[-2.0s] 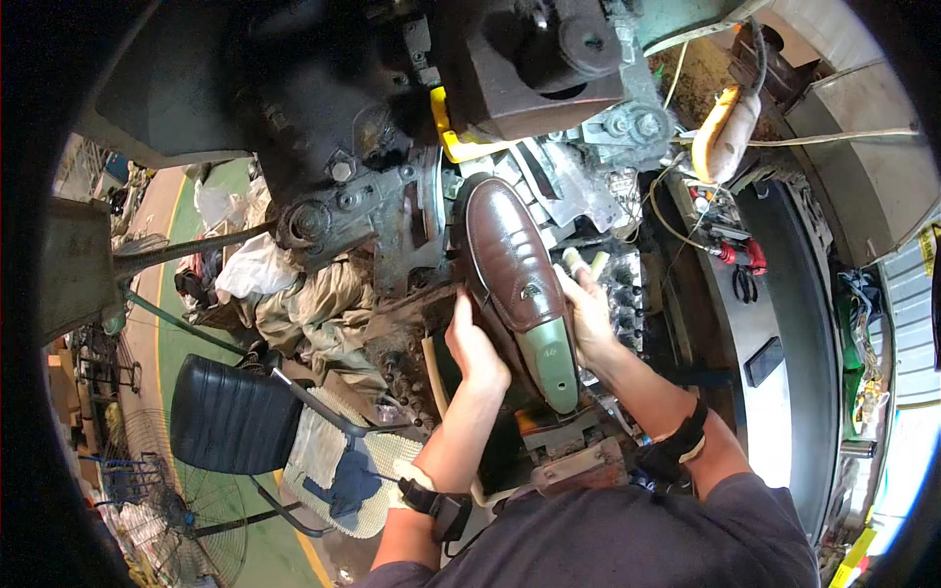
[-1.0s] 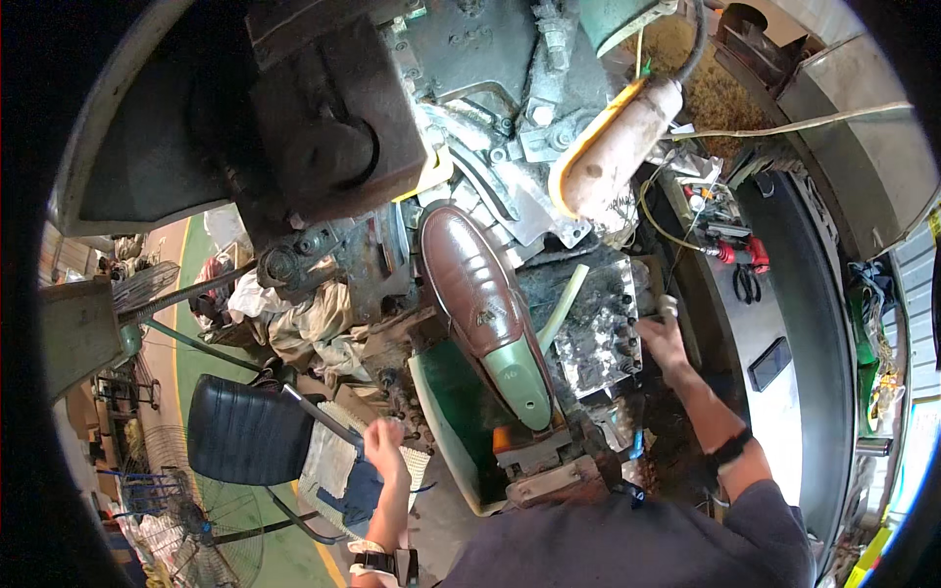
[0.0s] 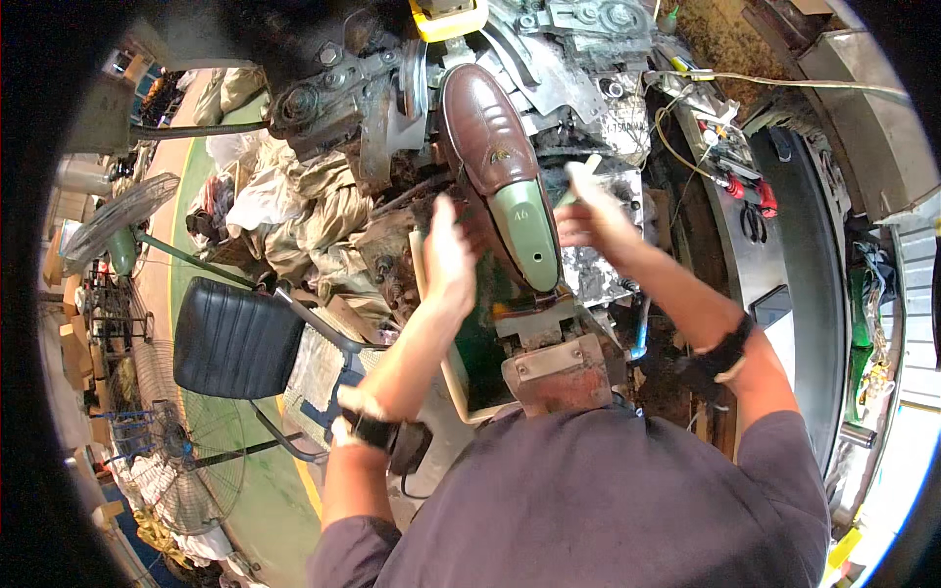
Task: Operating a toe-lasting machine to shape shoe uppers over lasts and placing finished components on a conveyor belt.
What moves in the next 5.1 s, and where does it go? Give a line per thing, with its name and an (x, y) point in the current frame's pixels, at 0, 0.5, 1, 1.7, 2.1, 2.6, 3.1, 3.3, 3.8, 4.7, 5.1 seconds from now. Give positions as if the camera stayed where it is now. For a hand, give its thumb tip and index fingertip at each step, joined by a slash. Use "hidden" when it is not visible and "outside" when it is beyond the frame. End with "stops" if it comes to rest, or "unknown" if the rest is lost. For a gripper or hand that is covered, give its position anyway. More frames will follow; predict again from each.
black leather shoe upper: hidden hidden hidden hidden (789, 152) (789, 152) (776, 145) (801, 238) (830, 320) (811, 431) (805, 452)
green shoe last: hidden hidden hidden hidden hidden hidden hidden hidden hidden (810, 359) (794, 389)
left hand: (441, 198)/(468, 203) (455, 176)/(499, 161) (478, 173)/(510, 184) (561, 220)/(477, 174) (471, 207)/(404, 172) (762, 272)/(778, 243) (740, 129)/(758, 127) (802, 221)/(793, 218) (761, 165)/(760, 150) (791, 366)/(807, 375) (789, 410)/(779, 411)
right hand: (578, 176)/(562, 186) (553, 171)/(522, 179) (559, 170)/(530, 172) (660, 237)/(659, 214) (739, 351)/(757, 334) (729, 415)/(740, 406) (786, 384)/(799, 382) (807, 325)/(806, 337) (816, 348)/(806, 345) (780, 475)/(780, 464) (784, 483)/(781, 473)

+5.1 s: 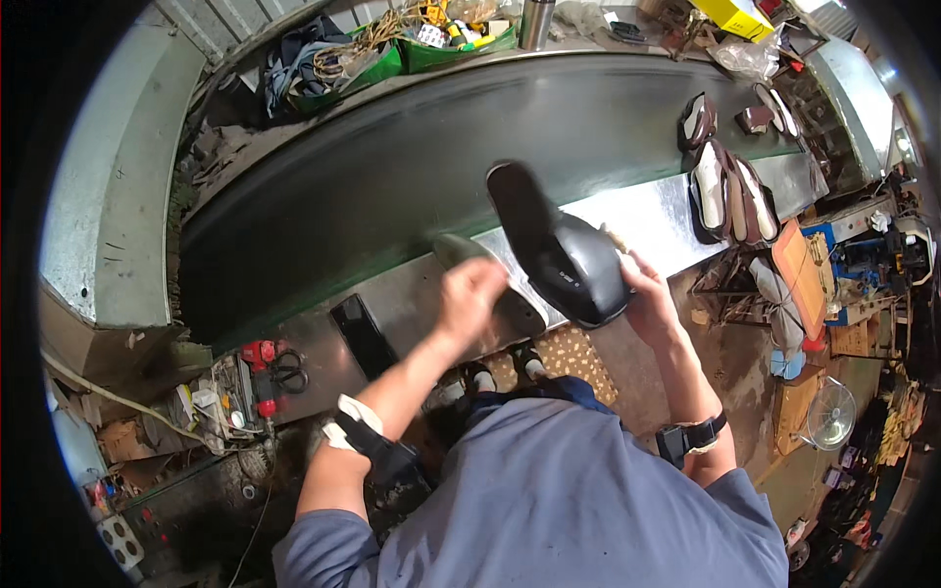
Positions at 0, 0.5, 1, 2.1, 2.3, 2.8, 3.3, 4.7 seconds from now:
black leather shoe upper: (566, 257) (549, 226) (538, 241) (513, 309) (523, 305) (462, 399) outside outside
green shoe last: (468, 257) (504, 295) (504, 295) (545, 336) (557, 337) (526, 423) outside outside
left hand: (500, 278)/(504, 276) (454, 264)/(463, 243) (569, 304)/(545, 317) (484, 262)/(459, 274) (491, 264)/(460, 269) (401, 345)/(381, 347) outside outside
right hand: (621, 261)/(605, 245) (645, 259)/(634, 293) (586, 276)/(598, 228) (557, 368)/(557, 320) (560, 366)/(558, 317) (477, 340)/(461, 326) (385, 579)/(358, 562) outside

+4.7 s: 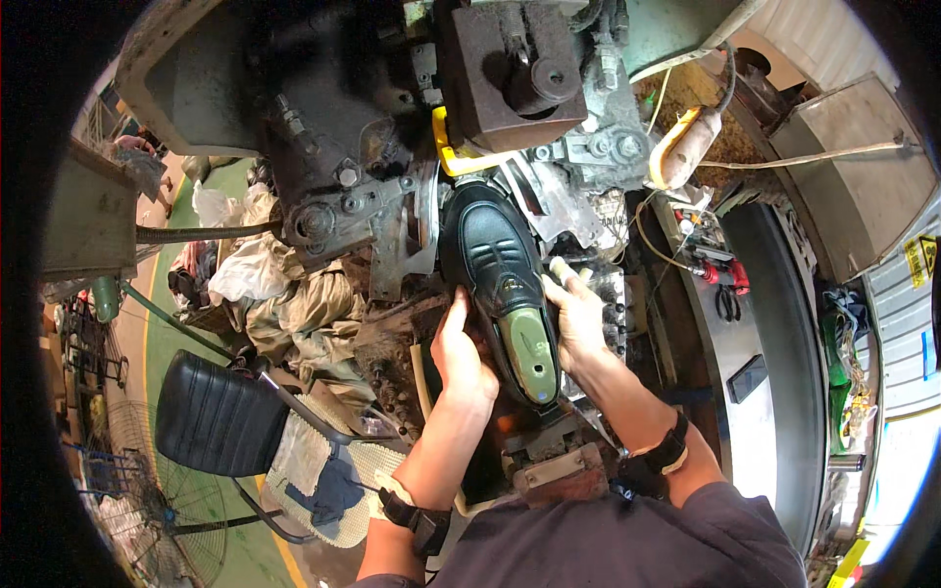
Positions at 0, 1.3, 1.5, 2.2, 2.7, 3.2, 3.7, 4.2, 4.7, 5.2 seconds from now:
brown loafer on green last: hidden hidden hidden (408, 516) (752, 468) (805, 462) (795, 528) (790, 561) stops
left hand: (458, 292)/(479, 283) (503, 392)/(498, 381) (508, 403)/(504, 389) (316, 447)/(312, 407) (703, 353)/(684, 323) (781, 369)/(773, 372) (660, 442)/(639, 430) (642, 392)/(614, 398) (646, 388)/(614, 398) (600, 366)/(600, 335)
right hand: (543, 280)/(548, 262) (607, 306)/(615, 292) (645, 346)/(655, 340) (558, 504)/(558, 447) (672, 494)/(755, 457) (775, 488)/(797, 470) (793, 536)/(788, 532) (739, 500)/(737, 501) (752, 484)/(754, 483) (741, 418)/(744, 407)

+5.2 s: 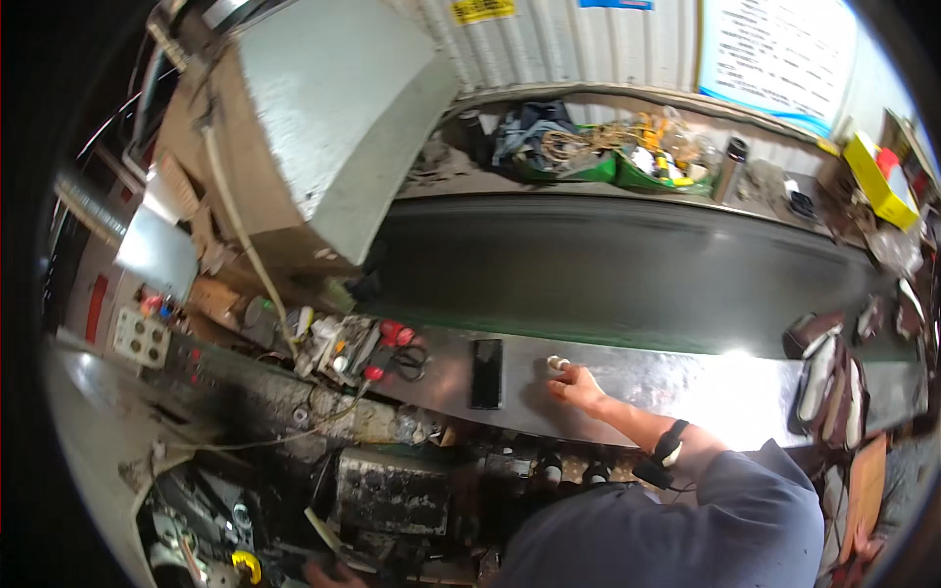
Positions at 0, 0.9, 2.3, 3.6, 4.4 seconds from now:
black leather shoe upper: hidden (393, 506) (777, 272) stops
black leather shoe upper: hidden (378, 278) (378, 278) (378, 278) (521, 278)
left hand: (337, 562)/(309, 559) (390, 509)/(395, 504) (450, 469)/(454, 468) (425, 332)/(409, 316) (393, 284)/(370, 268)
right hand: (551, 383)/(551, 364) (546, 397)/(545, 369) (712, 370)/(723, 322) (652, 392)/(663, 365) (605, 303)/(589, 313)

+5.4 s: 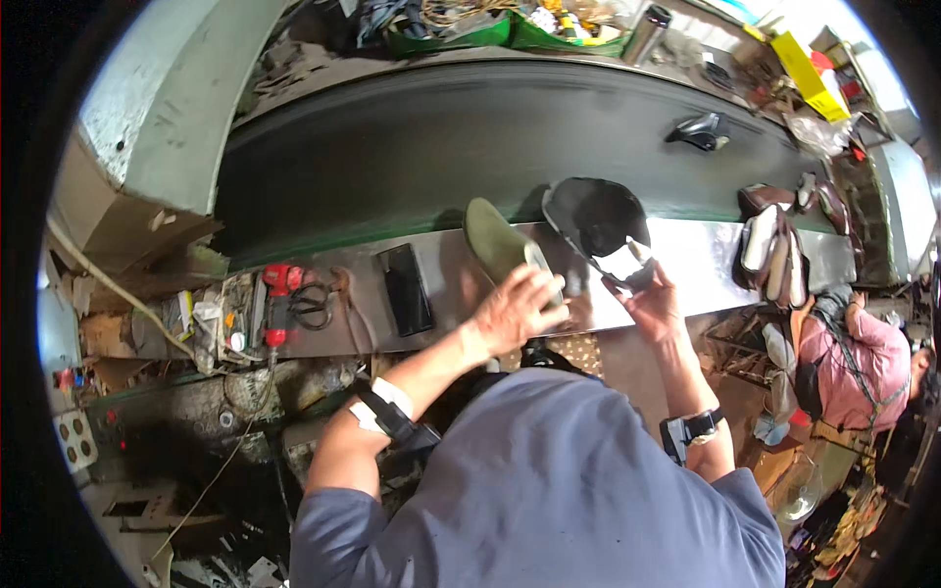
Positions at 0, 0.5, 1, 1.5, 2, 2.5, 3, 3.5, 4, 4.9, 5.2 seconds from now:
black leather shoe upper: (600, 231) (546, 286) (522, 272) (558, 312) (521, 354) (395, 555) outside (307, 583) stops
green shoe last: (503, 250) (483, 230) (548, 309) (588, 348) (573, 402) outside outside outside outside outside outside
left hand: (539, 316)/(563, 307) (509, 217)/(527, 232) (481, 211)/(472, 214) (537, 266)/(501, 265) (480, 298)/(465, 301) (306, 577)/(316, 561) outside outside outside outside/(322, 581) outside/(317, 582)
right hand: (662, 256)/(636, 246) (591, 351)/(602, 340) (538, 335)/(564, 291) (577, 378)/(593, 325) (549, 331)/(547, 309) (392, 545)/(377, 533) outside/(304, 574) (310, 577)/(295, 550) (310, 577)/(298, 551) (299, 569)/(285, 526) (298, 576)/(292, 552)

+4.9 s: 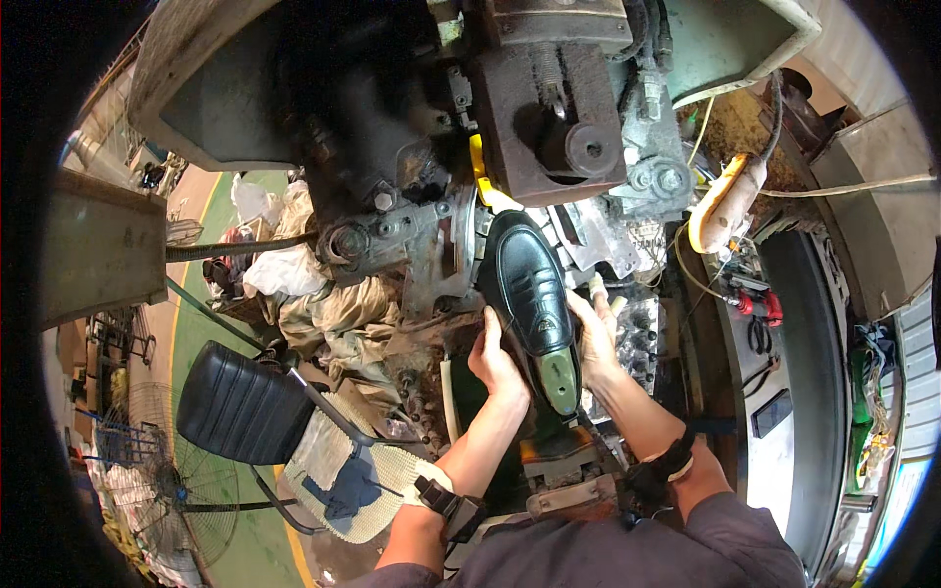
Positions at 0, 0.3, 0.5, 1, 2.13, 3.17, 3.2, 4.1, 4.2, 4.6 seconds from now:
metal lasting pliers: (762, 373) (762, 373) (762, 373) (762, 373) (762, 373) (762, 373) (762, 373) (825, 429) (824, 431) (824, 442)
left hand: (487, 311)/(502, 306) (489, 310)/(509, 301) (489, 306)/(503, 308) (413, 426)/(422, 438) (618, 355)/(611, 327) (740, 387)/(744, 360) (742, 384)/(745, 356) (820, 445)/(826, 446) (820, 451)/(824, 446) (815, 464)/(820, 453)
right hand: (571, 293)/(590, 276) (573, 291)/(575, 282) (577, 292)/(588, 280) (703, 357)/(696, 356) (752, 482)/(748, 472) (743, 577)/(735, 572) (741, 579)/(734, 575) (833, 455)/(834, 430) (835, 456)/(836, 428) (839, 457)/(841, 427)

